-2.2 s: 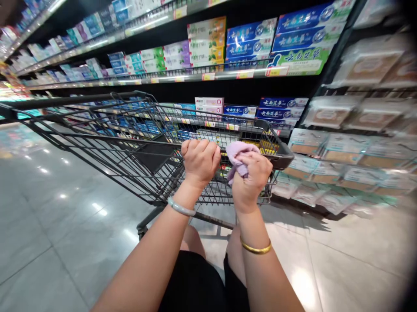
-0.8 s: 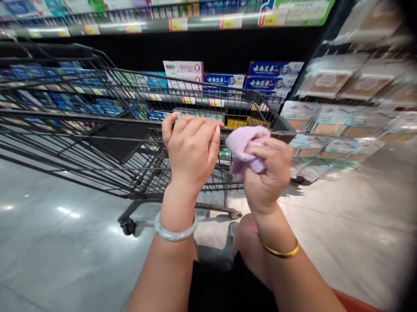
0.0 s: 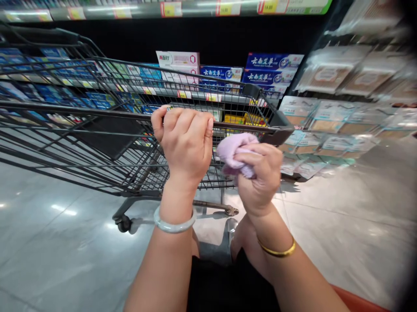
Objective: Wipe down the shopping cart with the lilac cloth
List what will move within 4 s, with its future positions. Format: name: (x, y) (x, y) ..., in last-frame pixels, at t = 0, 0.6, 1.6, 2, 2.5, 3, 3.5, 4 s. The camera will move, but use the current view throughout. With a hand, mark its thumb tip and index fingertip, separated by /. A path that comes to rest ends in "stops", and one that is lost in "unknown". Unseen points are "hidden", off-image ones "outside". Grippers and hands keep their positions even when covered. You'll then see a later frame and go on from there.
lilac cloth: (235, 153) (225, 158) (214, 174) (217, 169) (232, 158) (260, 146) (263, 145) hidden
left hand: (211, 122)/(214, 123) (211, 124)/(215, 123) (213, 125)/(215, 123) (215, 126)/(218, 124) (215, 125)/(217, 123) (232, 130)/(246, 114) (230, 125)/(232, 128) (220, 123)/(218, 134)
right hand: (238, 159)/(233, 159) (224, 163)/(218, 164) (211, 172)/(206, 176) (217, 168)/(210, 171) (239, 158)/(232, 160) (256, 152)/(252, 151) (260, 152)/(257, 152) unknown

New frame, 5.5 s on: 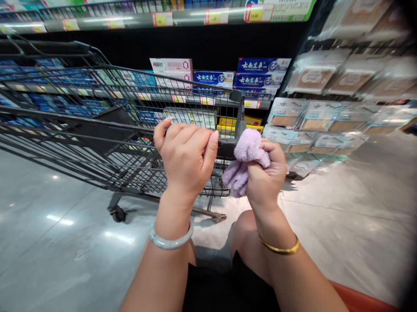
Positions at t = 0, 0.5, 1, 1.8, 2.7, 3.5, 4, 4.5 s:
lilac cloth: (245, 159) (245, 161) (238, 163) (237, 162) (243, 155) (238, 163) (230, 169) (229, 165)
black wire shopping cart: (124, 137) (119, 139) (118, 138) (115, 137) (116, 138) (117, 137) (117, 139) (121, 131)
left hand: (217, 137)/(215, 145) (215, 137)/(212, 145) (212, 137)/(208, 146) (227, 140)/(226, 143) (224, 142)/(225, 144) (222, 141)/(222, 144) (215, 141)/(213, 149) (202, 139)/(200, 159)
right hand: (250, 160)/(251, 152) (249, 161)/(250, 152) (245, 163)/(246, 158) (240, 165)/(238, 155) (242, 163)/(244, 147) (238, 164)/(238, 151) (232, 169)/(228, 156) (236, 166)/(233, 150)

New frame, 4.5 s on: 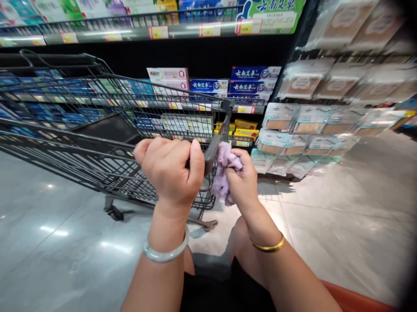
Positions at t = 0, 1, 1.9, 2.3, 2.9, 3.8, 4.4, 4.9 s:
lilac cloth: (225, 169) (218, 146) (223, 165) (219, 166) (215, 149) (215, 149) (207, 138) (218, 149)
black wire shopping cart: (119, 140) (134, 132) (144, 136) (146, 136) (145, 132) (143, 136) (149, 135) (149, 140)
left hand: (197, 145)/(195, 164) (201, 148)/(192, 173) (203, 150)/(192, 170) (197, 151)/(188, 173) (192, 152)/(181, 175) (196, 155)/(184, 141) (196, 158)/(182, 150) (193, 159)/(180, 150)
right hand: (232, 170)/(228, 154) (226, 160)/(218, 142) (225, 166)/(222, 150) (222, 169)/(220, 152) (221, 157)/(220, 140) (217, 152)/(214, 135) (215, 154)/(212, 137) (221, 154)/(220, 139)

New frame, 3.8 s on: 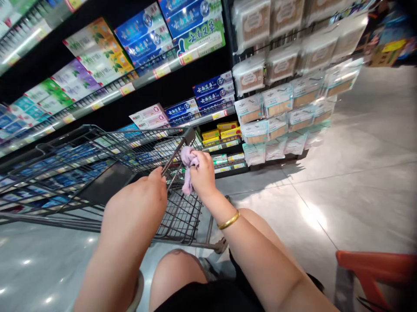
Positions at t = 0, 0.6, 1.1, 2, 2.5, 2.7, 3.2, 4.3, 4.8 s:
lilac cloth: (188, 165) (179, 159) (197, 162) (197, 179) (192, 187) (190, 186) (197, 180) (184, 174) (183, 179)
black wire shopping cart: (117, 182) (120, 180) (121, 183) (114, 188) (110, 190) (111, 189) (111, 189) (98, 205) (90, 213)
left hand: (161, 180)/(157, 171) (161, 182)/(156, 178) (159, 184)/(154, 179) (156, 185)/(155, 183) (156, 185)/(157, 184) (156, 185)/(157, 186) (156, 186)/(156, 185) (126, 221)/(124, 217) (96, 254)/(110, 226)
right hand: (192, 166)/(184, 154) (192, 168)/(183, 157) (201, 165)/(195, 153) (200, 177)/(195, 166) (197, 181)/(192, 171) (194, 182)/(189, 173) (199, 179)/(193, 170) (190, 176)/(185, 166) (185, 180)/(180, 171)

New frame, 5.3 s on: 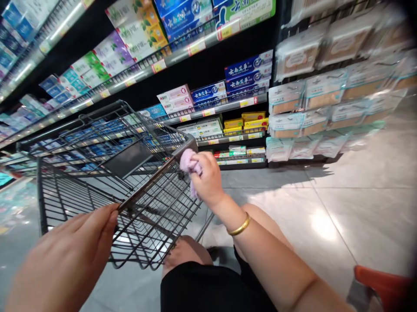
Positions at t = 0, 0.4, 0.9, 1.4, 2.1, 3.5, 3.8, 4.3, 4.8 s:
lilac cloth: (190, 166) (194, 168) (201, 177) (189, 185) (172, 193) (161, 192) (152, 196) (128, 208) (125, 219)
black wire shopping cart: (117, 184) (106, 189) (111, 188) (94, 193) (91, 195) (99, 194) (95, 197) (83, 204) (85, 206)
left hand: (121, 223)/(122, 209) (170, 158)/(166, 150) (173, 159)/(162, 170) (150, 175)/(140, 189) (124, 199)/(115, 213) (144, 186)/(138, 198) (131, 194)/(129, 205) (103, 207)/(103, 218) (86, 217)/(89, 224)
right hand: (196, 171)/(188, 162) (198, 169)/(192, 159) (203, 172)/(197, 166) (191, 182)/(185, 176) (177, 189)/(169, 183) (170, 194)/(159, 188) (161, 200)/(150, 193) (142, 215)/(128, 208) (136, 225)/(123, 218)

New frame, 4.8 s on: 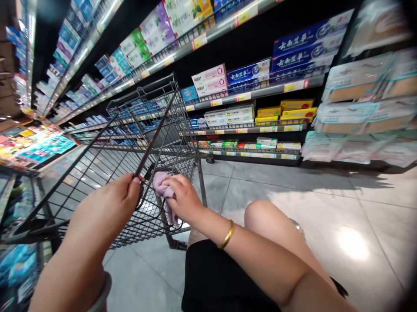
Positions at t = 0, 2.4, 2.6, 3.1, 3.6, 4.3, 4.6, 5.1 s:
lilac cloth: (163, 188) (156, 179) (136, 215) (173, 223) (175, 221) (169, 196) (173, 173) (191, 146)
black wire shopping cart: (136, 169) hidden (120, 199) (131, 202) (121, 208) (130, 202) (115, 204) (112, 209)
right hand: (172, 195)/(162, 186) (162, 187)/(146, 183) (150, 221)/(143, 223) (174, 231)/(175, 230) (178, 222)/(179, 221) (178, 189)/(174, 189) (183, 173)/(175, 172) (206, 153)/(188, 146)

